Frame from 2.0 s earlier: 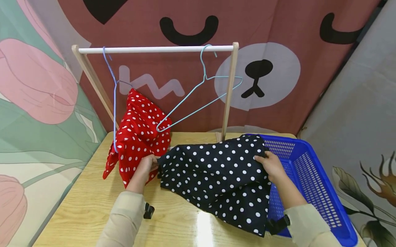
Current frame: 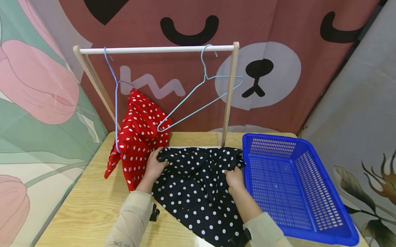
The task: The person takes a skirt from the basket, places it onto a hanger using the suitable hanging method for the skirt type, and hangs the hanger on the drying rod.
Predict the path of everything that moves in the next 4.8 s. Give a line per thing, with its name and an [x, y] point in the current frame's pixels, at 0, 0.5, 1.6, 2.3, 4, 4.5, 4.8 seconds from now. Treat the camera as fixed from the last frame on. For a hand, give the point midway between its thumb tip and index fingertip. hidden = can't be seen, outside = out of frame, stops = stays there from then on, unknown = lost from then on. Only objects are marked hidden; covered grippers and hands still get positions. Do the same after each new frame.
blue plastic basket: [295, 187] [300, 186] [308, 187] stops
left hand: [166, 154] [165, 155] [163, 167] [160, 156] [162, 154] [163, 157] [160, 151]
right hand: [229, 169] [237, 175] [254, 185] [249, 173] [246, 169] [245, 171] [250, 165]

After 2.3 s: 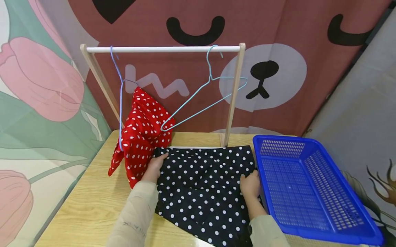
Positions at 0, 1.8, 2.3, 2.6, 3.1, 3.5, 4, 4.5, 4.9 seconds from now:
black polka-dot skirt: [205, 189] [207, 190] [206, 192] [208, 187] [210, 181] [210, 182] [210, 186] [209, 191] [208, 190]
left hand: [163, 155] [166, 153] [166, 156] [164, 150] [164, 142] [170, 163] [176, 174] [166, 164] [165, 147]
right hand: [252, 174] [249, 170] [248, 171] [253, 166] [254, 161] [252, 184] [253, 192] [256, 193] [257, 185]

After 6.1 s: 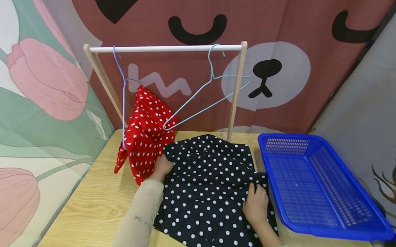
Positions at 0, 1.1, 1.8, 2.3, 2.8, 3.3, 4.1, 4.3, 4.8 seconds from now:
light blue wire hanger: [210, 92] [211, 93] [212, 97] [210, 91] [204, 94] [196, 112] [180, 138] [176, 143] [170, 151]
left hand: [170, 160] [176, 118] [189, 125] [187, 120] [180, 134] [174, 154] [164, 177] [162, 182] [160, 188]
right hand: [252, 194] [194, 222] [191, 224] [191, 223] [192, 220] [193, 217] [193, 216] [193, 215] [195, 209]

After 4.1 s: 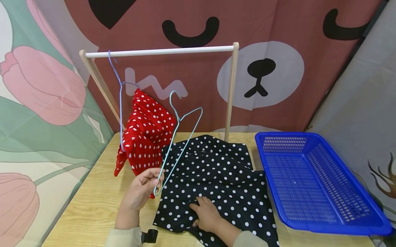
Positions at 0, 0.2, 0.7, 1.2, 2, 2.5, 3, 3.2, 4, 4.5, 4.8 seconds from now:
black polka-dot skirt: [214, 188] [214, 188] [215, 187] [215, 187] [216, 185] [218, 184] [220, 181] [221, 181] [226, 178] [231, 178] [233, 177]
light blue wire hanger: [178, 139] [174, 144] [168, 152] [165, 156] [160, 158] [160, 157] [157, 158] [156, 158] [156, 159] [153, 154] [151, 154]
left hand: [161, 177] [160, 182] [158, 188] [159, 191] [155, 194] [154, 193] [151, 193] [149, 194] [142, 196] [137, 193] [134, 193]
right hand: [192, 216] [192, 215] [194, 209] [197, 206] [197, 200] [204, 194] [207, 188] [207, 188] [214, 177] [221, 167] [227, 162]

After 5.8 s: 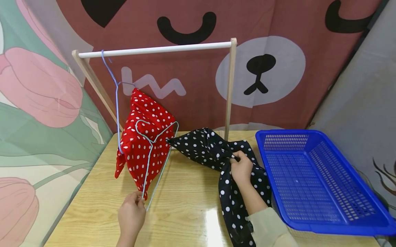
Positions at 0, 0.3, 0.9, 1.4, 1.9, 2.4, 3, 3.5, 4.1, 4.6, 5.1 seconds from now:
black polka-dot skirt: [233, 173] [232, 173] [229, 174] [228, 178] [225, 179] [223, 180] [221, 183] [220, 186] [219, 188] stops
light blue wire hanger: [155, 158] [158, 159] [162, 162] [165, 166] [167, 167] [168, 167] [171, 166] [178, 167] [183, 168] [189, 171] [192, 175]
left hand: [143, 198] [150, 198] [156, 199] [159, 201] [163, 203] [164, 203] [168, 204] [175, 208] [179, 211] [181, 214] [182, 218]
right hand: [234, 157] [233, 156] [228, 157] [215, 166] [207, 177] [202, 186] [198, 193] [197, 199] [201, 196] [199, 188] [194, 184]

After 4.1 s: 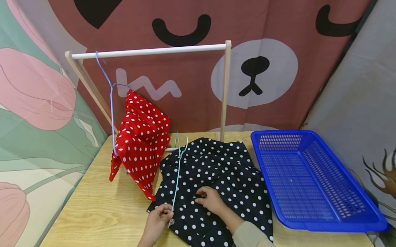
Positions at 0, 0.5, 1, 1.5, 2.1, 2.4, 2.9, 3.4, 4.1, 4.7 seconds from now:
light blue wire hanger: [179, 170] [185, 173] [189, 176] [188, 178] [190, 179] [190, 179] [188, 180] [186, 179] [192, 179] [198, 177]
left hand: [175, 213] [177, 216] [178, 220] [178, 219] [168, 192] [165, 187] [168, 185] [169, 182] [168, 174] [168, 169]
right hand: [198, 198] [195, 189] [190, 186] [188, 188] [189, 191] [189, 192] [188, 192] [186, 192] [191, 189] [196, 187]

